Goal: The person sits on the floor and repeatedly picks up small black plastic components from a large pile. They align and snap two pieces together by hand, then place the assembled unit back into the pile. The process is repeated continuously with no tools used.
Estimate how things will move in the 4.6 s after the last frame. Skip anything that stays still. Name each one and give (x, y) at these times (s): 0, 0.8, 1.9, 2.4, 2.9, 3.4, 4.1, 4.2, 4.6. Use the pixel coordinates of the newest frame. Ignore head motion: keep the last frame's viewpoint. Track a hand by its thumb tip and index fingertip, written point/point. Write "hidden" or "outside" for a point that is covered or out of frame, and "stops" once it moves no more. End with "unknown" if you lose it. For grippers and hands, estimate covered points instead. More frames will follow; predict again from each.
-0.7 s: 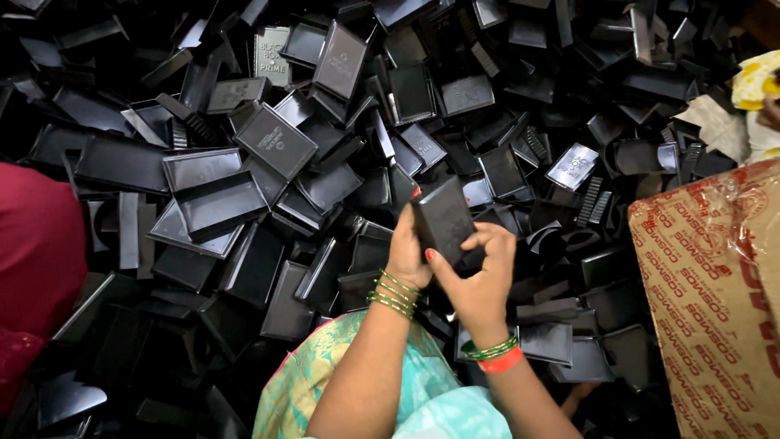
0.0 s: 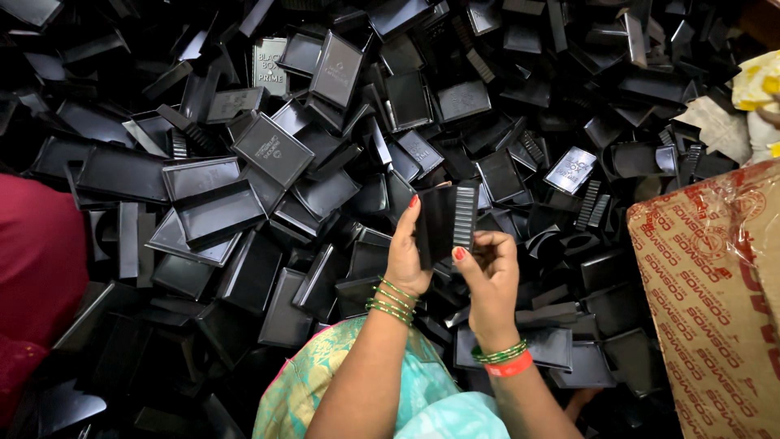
black plastic case with ribbed edge: (447, 223) (445, 228) (475, 234) hidden hidden hidden hidden hidden hidden
black ribbed plastic insert: (526, 149) (526, 149) (526, 149) (526, 149) (530, 149) (435, 223) (419, 220) stops
left hand: (414, 201)/(444, 192) (413, 202)/(442, 201) (429, 201)/(442, 213) (415, 201)/(431, 205) (430, 207)/(440, 212) (424, 198)/(443, 192) (408, 198)/(427, 196) (406, 197)/(426, 196) (402, 192)/(421, 194)
right hand: (457, 253)/(478, 241) (440, 253)/(465, 212) (494, 256)/(505, 233) (610, 174)/(598, 160) (506, 186)/(526, 159) (457, 238)/(459, 226) (465, 226)/(474, 180) (467, 223)/(477, 183) (506, 225)/(523, 202)

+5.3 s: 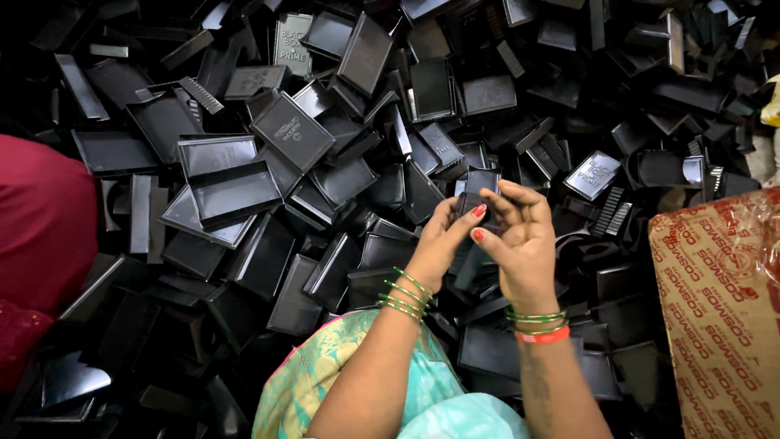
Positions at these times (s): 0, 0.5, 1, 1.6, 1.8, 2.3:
black ribbed plastic insert: (469, 232) (467, 243) (461, 246) (467, 235) stops
smooth black plastic cover: (487, 234) (481, 245) (478, 251) (482, 240) (482, 241) (494, 247)
left hand: (476, 213)/(476, 204) (482, 228)/(476, 217) (466, 224)/(469, 212) (474, 221)/(470, 200) (467, 218)/(469, 200) (465, 216)/(469, 200)
right hand: (477, 236)/(507, 190) (486, 238)/(501, 212) (475, 244)/(487, 210) (480, 242)/(497, 209) (484, 237)/(497, 204) (481, 240)/(499, 202)

